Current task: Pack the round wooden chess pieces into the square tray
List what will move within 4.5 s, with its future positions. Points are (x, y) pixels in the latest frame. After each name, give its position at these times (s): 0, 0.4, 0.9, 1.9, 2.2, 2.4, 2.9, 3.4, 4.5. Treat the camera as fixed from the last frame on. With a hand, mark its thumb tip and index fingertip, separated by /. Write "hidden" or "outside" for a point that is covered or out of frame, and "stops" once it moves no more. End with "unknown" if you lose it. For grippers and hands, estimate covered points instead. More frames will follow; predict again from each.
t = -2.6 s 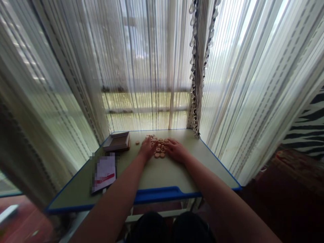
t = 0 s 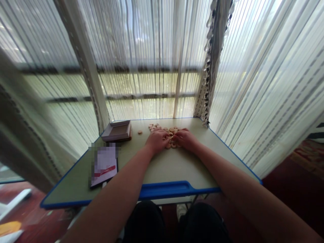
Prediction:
round wooden chess piece: hidden hidden hidden hidden hidden hidden (175, 179) (168, 165) hidden
right hand: (174, 137)/(174, 138) (174, 138)/(173, 139) (175, 135)/(174, 135) (174, 137)/(174, 134) (173, 139)/(174, 135) (175, 139)/(175, 138) (173, 156)/(170, 151) (173, 172)/(168, 166) (173, 138)/(171, 137)

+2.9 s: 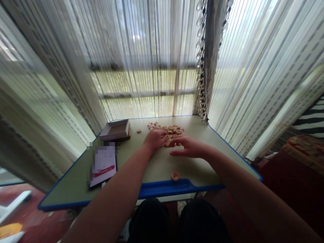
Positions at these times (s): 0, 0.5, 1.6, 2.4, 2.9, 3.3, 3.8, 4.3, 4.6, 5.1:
round wooden chess piece: (175, 177) (167, 163) hidden hidden hidden hidden hidden hidden hidden hidden
left hand: (168, 135)/(168, 134) (165, 133)/(165, 134) (168, 136)/(171, 135) (161, 135)/(166, 131) (164, 136)/(169, 132) (161, 135)/(165, 132) (157, 135)/(161, 132) (160, 135)/(165, 133) (161, 136)/(167, 134) (165, 135)/(168, 133)
right hand: (173, 153)/(169, 148) (172, 170)/(168, 164) (173, 136)/(170, 134) (170, 136)/(169, 134) (173, 135)/(172, 136) (174, 133)/(171, 132) (177, 132)/(176, 130) (175, 132)/(175, 128) (174, 134)/(173, 133) (172, 129)/(171, 129)

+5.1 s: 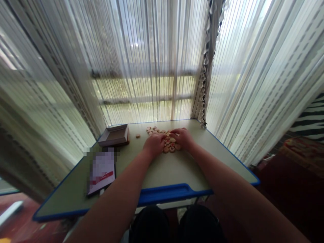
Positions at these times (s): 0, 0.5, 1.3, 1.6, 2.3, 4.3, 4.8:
left hand: (164, 140)/(167, 138) (166, 136)/(166, 133) (167, 137)/(164, 135) (167, 138)/(166, 134) (167, 136)/(165, 133) (172, 144)/(172, 144) (165, 137)/(163, 140)
right hand: (171, 134)/(170, 134) (169, 134)/(168, 133) (168, 137)/(167, 133) (169, 136)/(167, 133) (169, 136)/(167, 132) (174, 138)/(172, 137) (169, 141)/(169, 141)

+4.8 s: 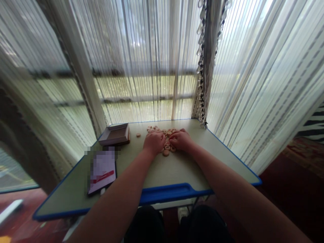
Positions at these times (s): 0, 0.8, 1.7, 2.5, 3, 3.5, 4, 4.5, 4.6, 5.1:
left hand: (165, 136)/(163, 139) (165, 137)/(163, 140) (166, 136)/(167, 134) (167, 136)/(167, 133) (168, 136)/(167, 132) (169, 137)/(168, 130) (167, 135)/(167, 132) (159, 136)/(162, 132) (160, 137)/(162, 134) (160, 136)/(162, 135)
right hand: (170, 140)/(169, 140) (169, 140)/(170, 139) (168, 135)/(167, 134) (170, 134)/(173, 128) (171, 133)/(174, 129) (172, 133)/(171, 132) (170, 134)/(169, 130) (169, 136)/(170, 132) (169, 138)/(171, 135) (170, 139)/(171, 136)

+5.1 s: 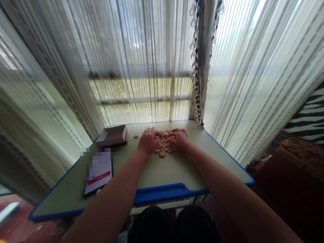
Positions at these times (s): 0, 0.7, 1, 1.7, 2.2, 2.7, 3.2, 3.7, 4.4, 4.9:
left hand: (156, 137)/(159, 136) (157, 145)/(156, 144) (157, 145)/(156, 142) (158, 144)/(158, 140) (158, 141)/(160, 140) (158, 141)/(162, 139) (155, 138)/(160, 137) (153, 137)/(156, 132) (92, 137)/(100, 139) (98, 136)/(101, 133)
right hand: (167, 140)/(167, 137) (164, 155)/(164, 152) (165, 152)/(164, 148) (165, 152)/(164, 150) (163, 146)/(166, 149) (165, 138)/(164, 141) (163, 144)/(163, 147) (166, 140)/(163, 136) (123, 133)/(129, 127) (120, 137)/(123, 128)

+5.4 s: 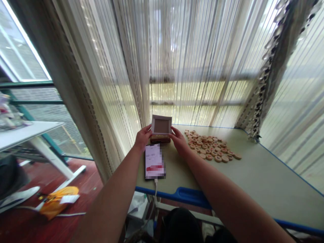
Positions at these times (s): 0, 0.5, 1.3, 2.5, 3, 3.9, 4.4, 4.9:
square white cardboard tray: (161, 126) (161, 128) (177, 129) (222, 177) stops
left hand: (153, 130)/(152, 124) (150, 127)/(153, 127) (168, 136)/(168, 131) (216, 148)/(211, 145) (218, 159)/(215, 160) (208, 142)/(206, 143) (194, 141)/(197, 141) (187, 142)/(189, 140)
right hand: (169, 133)/(170, 125) (169, 134)/(170, 126) (196, 132)/(187, 131) (244, 153)/(237, 148) (234, 151)/(231, 147) (222, 151)/(218, 151) (225, 150)/(219, 148) (236, 149)/(235, 147)

